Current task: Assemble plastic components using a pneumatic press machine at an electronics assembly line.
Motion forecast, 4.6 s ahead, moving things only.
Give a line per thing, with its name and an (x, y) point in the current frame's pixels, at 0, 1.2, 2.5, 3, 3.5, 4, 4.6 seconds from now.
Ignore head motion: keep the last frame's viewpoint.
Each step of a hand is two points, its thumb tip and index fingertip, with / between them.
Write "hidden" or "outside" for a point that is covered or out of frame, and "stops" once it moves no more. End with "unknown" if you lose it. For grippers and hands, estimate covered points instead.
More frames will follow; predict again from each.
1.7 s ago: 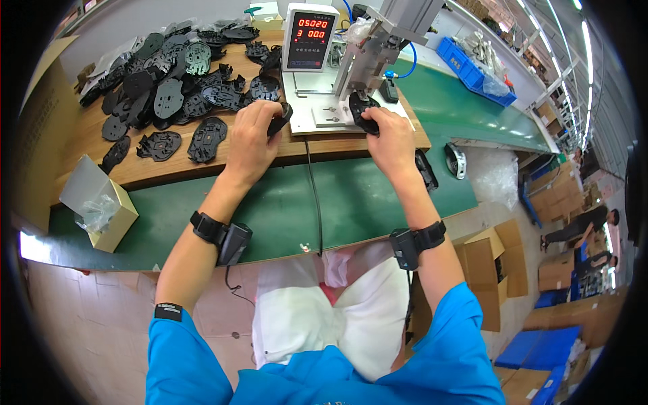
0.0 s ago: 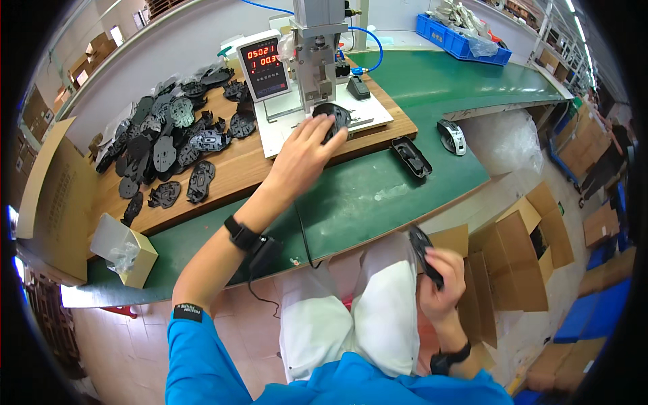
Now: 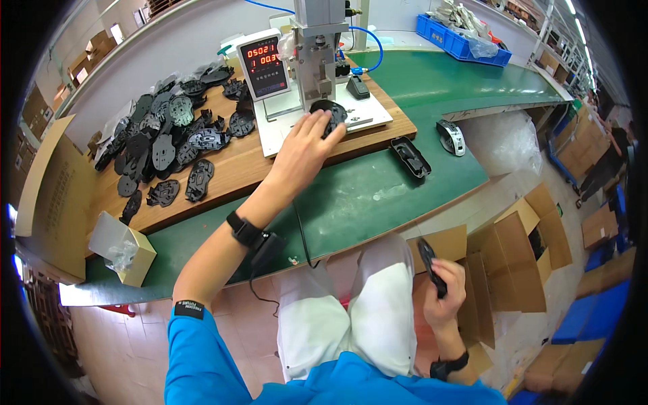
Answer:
black plastic mouse base plate: (328, 116) (326, 115) (323, 112) (333, 113) (335, 114) (334, 115) (437, 253)
black plastic mouse base plate: (199, 180) (199, 180) (199, 180) (232, 158) (244, 162) (240, 163) (279, 149)
left hand: (319, 143)/(339, 124) (335, 133)/(337, 108) (267, 144)/(273, 109) (246, 164)/(241, 148) (258, 187)/(244, 159) (253, 186)/(250, 159) (260, 169)/(277, 147)
right hand: (432, 278)/(434, 266) (442, 294)/(443, 287) (333, 128)/(331, 124) (350, 126)/(345, 124) (350, 134)/(344, 117) (349, 134)/(343, 117) (437, 263)/(441, 244)

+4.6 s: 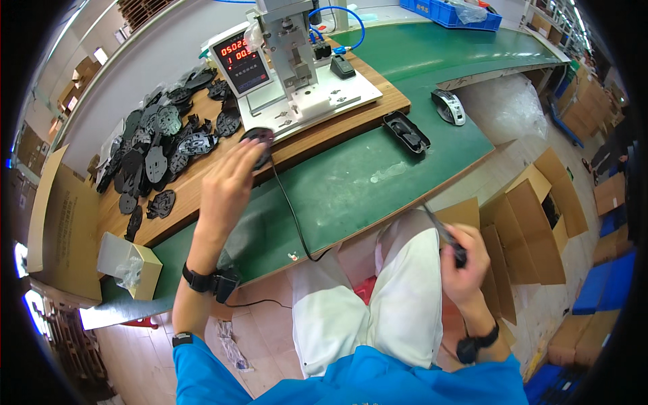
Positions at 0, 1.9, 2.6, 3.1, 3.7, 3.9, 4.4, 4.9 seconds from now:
black plastic mouse base plate: (257, 145) (308, 109) (301, 102) (305, 102) (347, 124) (431, 220) (463, 277) (462, 272)
black plastic mouse base plate: (198, 144) (198, 144) (191, 147) (235, 169) (226, 141) (257, 129) (309, 97) (311, 98)
left hand: (246, 168)/(259, 143) (317, 121)/(318, 85) (213, 156)/(197, 137) (249, 187)/(236, 164) (222, 159)/(221, 138) (251, 159)/(257, 133) (314, 123)/(323, 101) (313, 125)/(325, 101)
right hand: (447, 247)/(449, 227) (334, 135)/(319, 92) (328, 117)/(313, 102) (339, 116)/(321, 98) (358, 127)/(342, 105) (445, 237)/(441, 220) (472, 290)/(474, 284) (461, 292)/(463, 287)

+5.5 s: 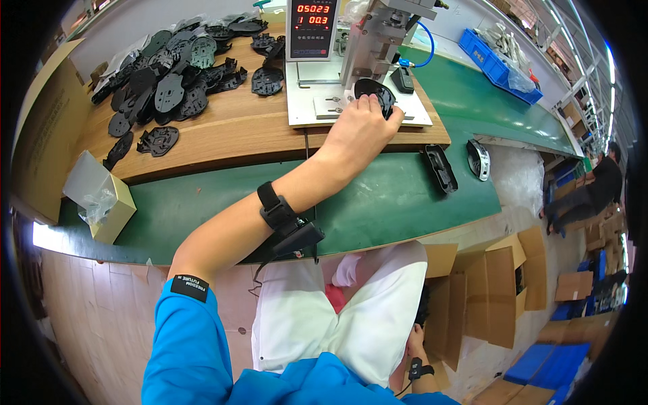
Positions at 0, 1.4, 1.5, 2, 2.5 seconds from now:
black plastic mouse base plate: (267, 81) (267, 81) (267, 81) (254, 96) (257, 128)
left hand: (367, 126)/(386, 107) (368, 133)/(377, 96) (349, 132)/(369, 89) (274, 119)/(264, 93) (266, 156)/(264, 132)
right hand: (410, 324)/(408, 322) (379, 126)/(377, 106) (377, 127)/(375, 106) (384, 127)/(377, 108) (384, 126)/(375, 107)

